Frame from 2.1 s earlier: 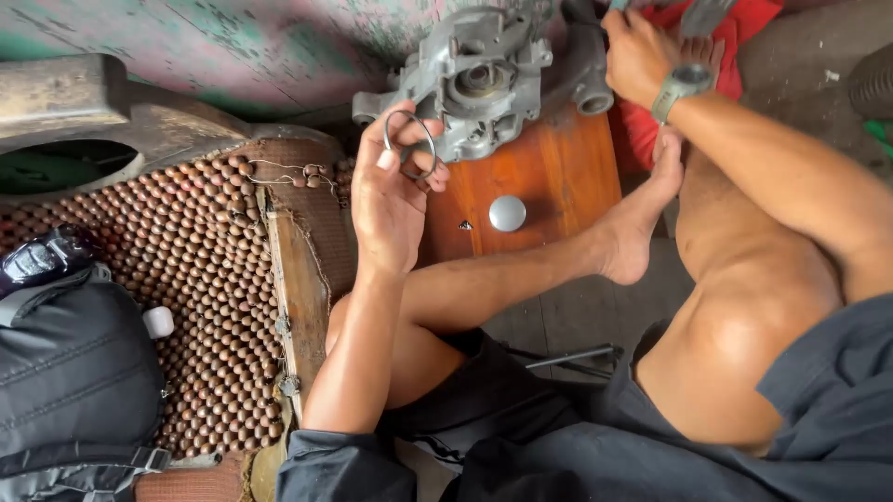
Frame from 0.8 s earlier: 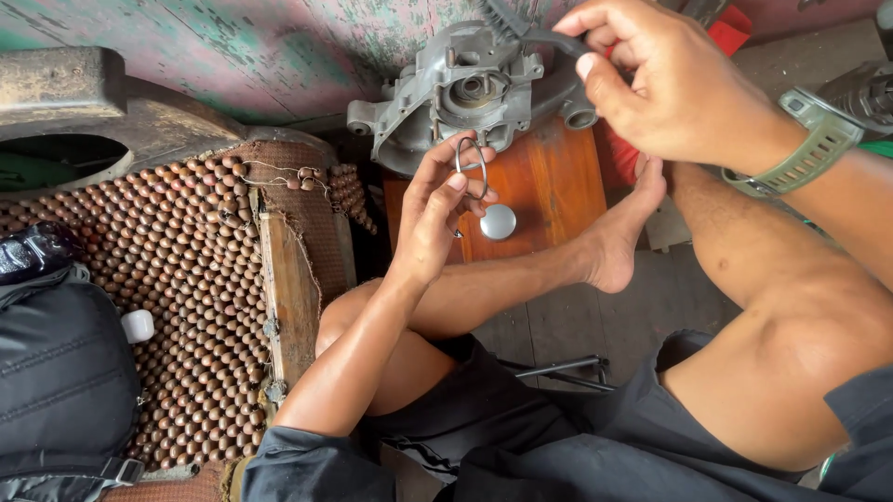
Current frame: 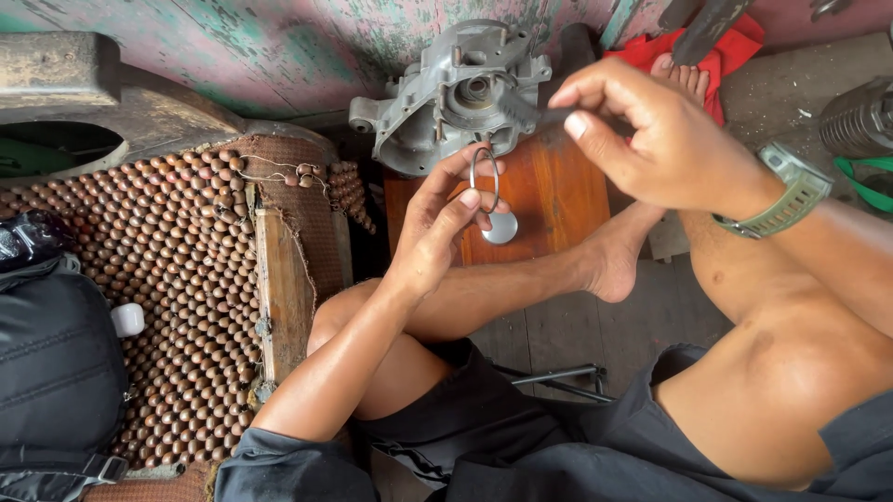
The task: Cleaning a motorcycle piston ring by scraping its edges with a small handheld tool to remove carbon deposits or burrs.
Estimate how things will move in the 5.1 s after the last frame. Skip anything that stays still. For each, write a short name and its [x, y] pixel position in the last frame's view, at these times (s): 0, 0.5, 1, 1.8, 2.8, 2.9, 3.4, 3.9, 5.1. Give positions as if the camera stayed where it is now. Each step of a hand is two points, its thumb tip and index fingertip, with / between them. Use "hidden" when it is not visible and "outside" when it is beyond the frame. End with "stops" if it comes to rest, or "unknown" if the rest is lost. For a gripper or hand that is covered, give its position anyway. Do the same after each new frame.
metal piston ring: [484, 181] [489, 185] [487, 187] [489, 190] [496, 199] [497, 204] stops
small black wire brush: [550, 114] [525, 146] [538, 124] [532, 142] [529, 153] [524, 163] [527, 160] [524, 164] [518, 176]
left hand: [474, 192]/[483, 148] [476, 200]/[481, 163] [474, 205]/[487, 155] [475, 207]/[482, 161] [480, 214]/[490, 174] [484, 214]/[505, 170] [489, 219]/[504, 179] [489, 221]/[504, 179] [491, 220]/[504, 165]
right hand: [573, 123]/[556, 102] [544, 154]/[532, 136] [556, 131]/[545, 111] [554, 144]/[539, 129] [550, 152]/[529, 139] [547, 162]/[527, 147] [552, 151]/[529, 144] [543, 157]/[522, 145] [534, 182]/[523, 158]

